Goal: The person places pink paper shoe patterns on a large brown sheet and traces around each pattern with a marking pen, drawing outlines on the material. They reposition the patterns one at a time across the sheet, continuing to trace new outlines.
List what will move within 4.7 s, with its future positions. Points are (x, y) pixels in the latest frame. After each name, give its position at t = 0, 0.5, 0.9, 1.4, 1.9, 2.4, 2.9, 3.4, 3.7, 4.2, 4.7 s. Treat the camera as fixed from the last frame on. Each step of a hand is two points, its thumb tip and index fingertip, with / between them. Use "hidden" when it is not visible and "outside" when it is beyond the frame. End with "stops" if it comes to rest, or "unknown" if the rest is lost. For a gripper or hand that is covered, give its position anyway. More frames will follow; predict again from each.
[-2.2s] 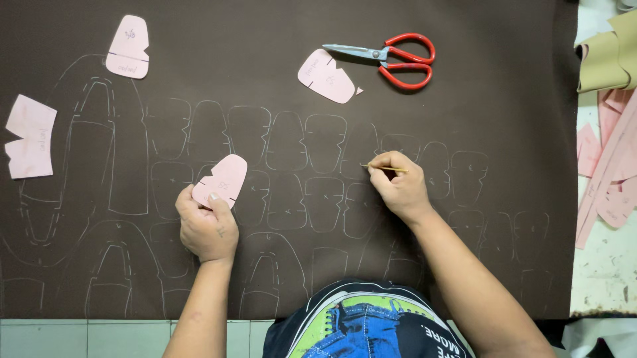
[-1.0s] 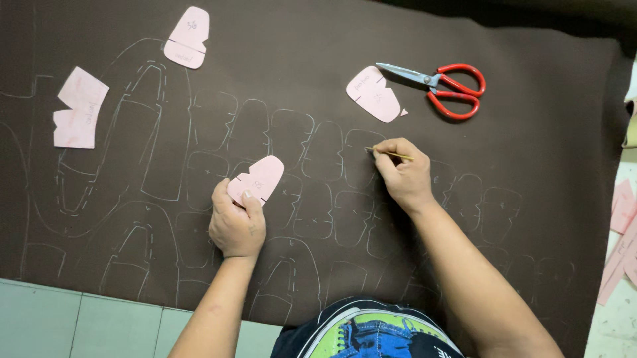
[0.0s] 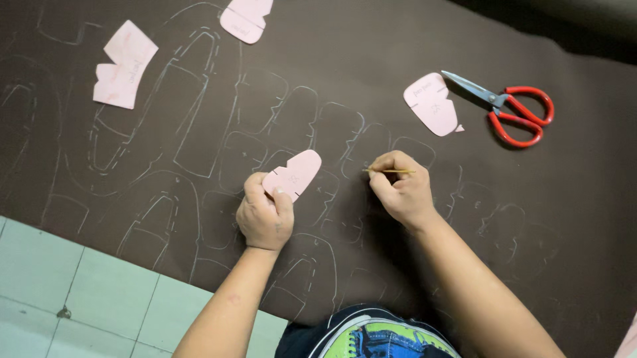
thin gold marking pen: (391, 171) (360, 46) (346, 104) (261, 103) (270, 96) (300, 163) (498, 334) outside outside outside outside
pink notched paper shoe pattern: (294, 176) (287, 96) (286, 148) (254, 166) (278, 174) (294, 236) (398, 318) (542, 290) (592, 255) (607, 247) (590, 242)
left hand: (281, 188)/(264, 171) (271, 112)/(256, 88) (270, 162)/(256, 141) (240, 180)/(229, 159) (266, 187)/(253, 165) (280, 244)/(275, 229) (382, 321)/(380, 310) (530, 293)/(523, 282) (633, 271)/(636, 250) (621, 261)/(628, 245) (608, 262)/(592, 242)
right hand: (374, 173)/(374, 171) (344, 48)/(347, 44) (337, 108)/(335, 101) (252, 111)/(250, 105) (262, 102)/(260, 97) (287, 169)/(289, 168) (498, 341)/(498, 330) outside outside outside outside

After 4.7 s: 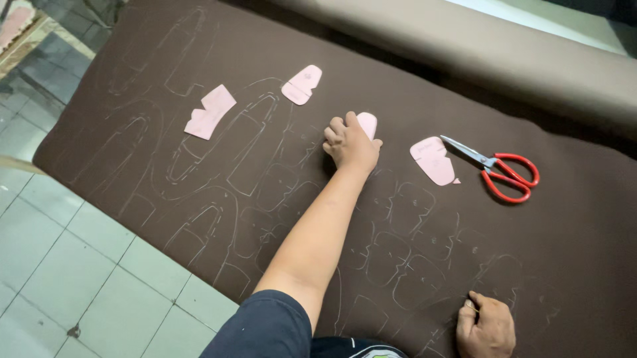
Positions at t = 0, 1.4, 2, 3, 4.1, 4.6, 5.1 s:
thin gold marking pen: (471, 303) outside hidden hidden outside outside outside
pink notched paper shoe pattern: (364, 127) (205, 206) stops
pink notched paper shoe pattern: outside outside outside (462, 344) (402, 336) (395, 351) outside
left hand: (379, 144)/(351, 116) (303, 280)/(313, 238) (282, 269)/(291, 228) (316, 340)/(315, 302) outside outside outside
right hand: (469, 300)/(471, 294) outside/(393, 350) outside outside outside outside outside

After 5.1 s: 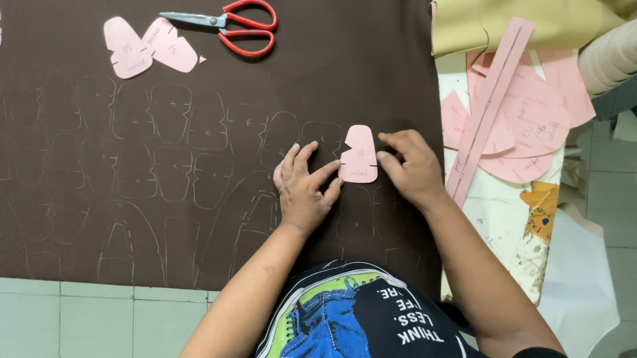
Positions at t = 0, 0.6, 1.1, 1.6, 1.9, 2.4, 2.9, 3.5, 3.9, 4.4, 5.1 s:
thin gold marking pen: (393, 120) (362, 151) (361, 185) (350, 163) (331, 157) (353, 169) (318, 176) (294, 191) (293, 201) (293, 195) (285, 198)
pink notched paper shoe pattern: (359, 154) (333, 206) (302, 216) (286, 222) (287, 215) (304, 226) (244, 232) (201, 258) (201, 266) (202, 259) (186, 266)
left hand: (340, 182)/(338, 166) (321, 208)/(314, 188) (306, 206)/(303, 192) (293, 219)/(287, 199) (306, 214)/(291, 196) (314, 220)/(298, 201) (280, 225)/(263, 205) (257, 240)/(249, 223) (258, 245)/(252, 230) (259, 241)/(253, 226) (251, 244)/(245, 229)
right hand: (381, 156)/(383, 136) (351, 173)/(365, 159) (353, 200)/(358, 191) (342, 182)/(345, 167) (332, 169)/(327, 157) (342, 181)/(343, 164) (315, 192)/(309, 169) (284, 208)/(286, 184) (284, 210)/(283, 190) (285, 207)/(284, 186) (277, 210)/(276, 190)

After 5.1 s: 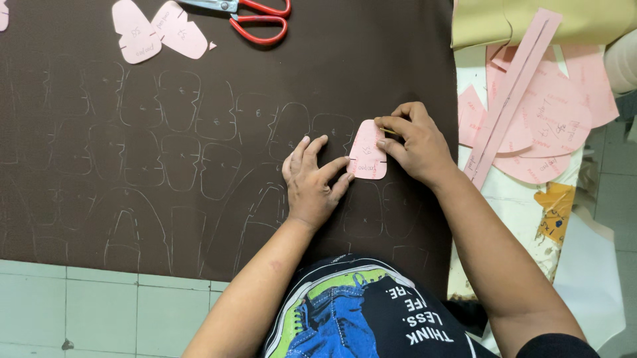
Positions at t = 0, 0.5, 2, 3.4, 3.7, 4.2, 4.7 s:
thin gold marking pen: (389, 131) (358, 139) (403, 161) (397, 125) (406, 120) (420, 111) (442, 139)
pink notched paper shoe pattern: (368, 150) (343, 163) (384, 171) (408, 122) (407, 127) (408, 136) (412, 143)
left hand: (352, 178)/(346, 162) (339, 199)/(339, 176) (388, 208)/(389, 185) (419, 173)/(416, 147) (415, 166)/(414, 145) (413, 171)/(413, 151) (415, 179)/(419, 163)
right hand: (380, 144)/(379, 123) (357, 149)/(355, 137) (406, 170)/(398, 163) (395, 126)/(396, 121) (404, 103)/(406, 100) (421, 112)/(422, 110) (438, 140)/(441, 136)

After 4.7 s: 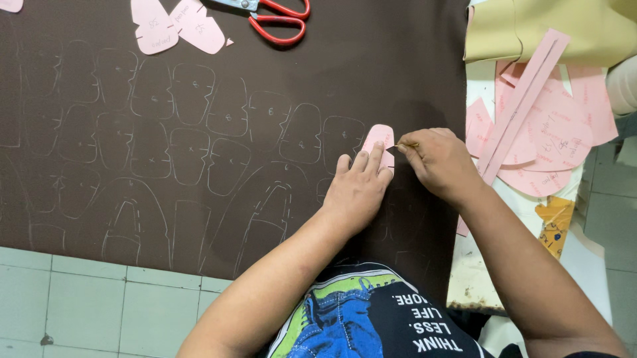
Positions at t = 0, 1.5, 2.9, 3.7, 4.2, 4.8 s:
thin gold marking pen: (404, 146) (414, 203) (381, 192) (369, 271) (352, 256) (326, 267)
pink notched paper shoe pattern: (378, 149) (384, 182) (365, 224) (352, 255) (323, 260) (297, 267)
left hand: (379, 184)/(384, 168) (369, 200)/(380, 197) (347, 243)/(346, 222) (335, 280)/(329, 230) (306, 285)/(305, 241) (280, 291)/(280, 246)
right hand: (400, 147)/(404, 144) (409, 206)/(411, 201) (371, 205)/(377, 191) (362, 279)/(366, 266) (334, 276)/(345, 238) (306, 288)/(317, 250)

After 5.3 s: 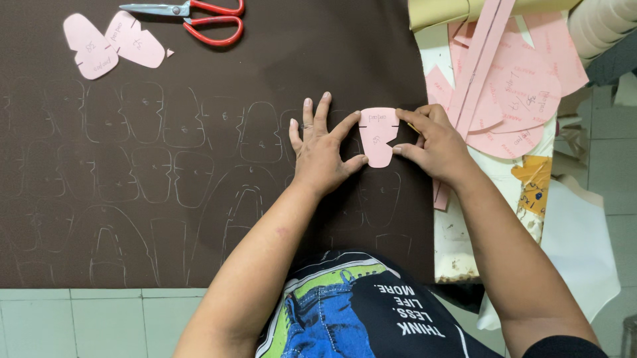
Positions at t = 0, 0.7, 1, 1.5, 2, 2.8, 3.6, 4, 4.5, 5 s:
thin gold marking pen: (412, 126) (396, 116) (433, 63) (353, 126) (354, 110) (371, 145) (394, 136) (398, 134) (416, 116) (440, 113)
pink notched paper shoe pattern: (378, 136) (364, 125) (356, 119) (359, 114) (361, 124) (379, 128) (394, 139) (398, 141) (413, 139) (413, 137)
left hand: (365, 166)/(358, 116) (362, 165)/(366, 149) (346, 173)/(360, 143) (365, 164)/(356, 133) (370, 166)/(363, 132) (384, 177)/(380, 162) (402, 190)/(402, 161) (409, 191)/(410, 162) (421, 187)/(427, 156) (411, 186)/(418, 157)
right hand: (396, 152)/(399, 113) (384, 140)/(385, 106) (434, 53)/(425, 56) (350, 125)/(353, 124) (349, 109)/(353, 108) (373, 146)/(371, 143) (391, 139)/(393, 136) (399, 134)/(398, 130) (413, 118)/(414, 113) (436, 114)/(437, 110)

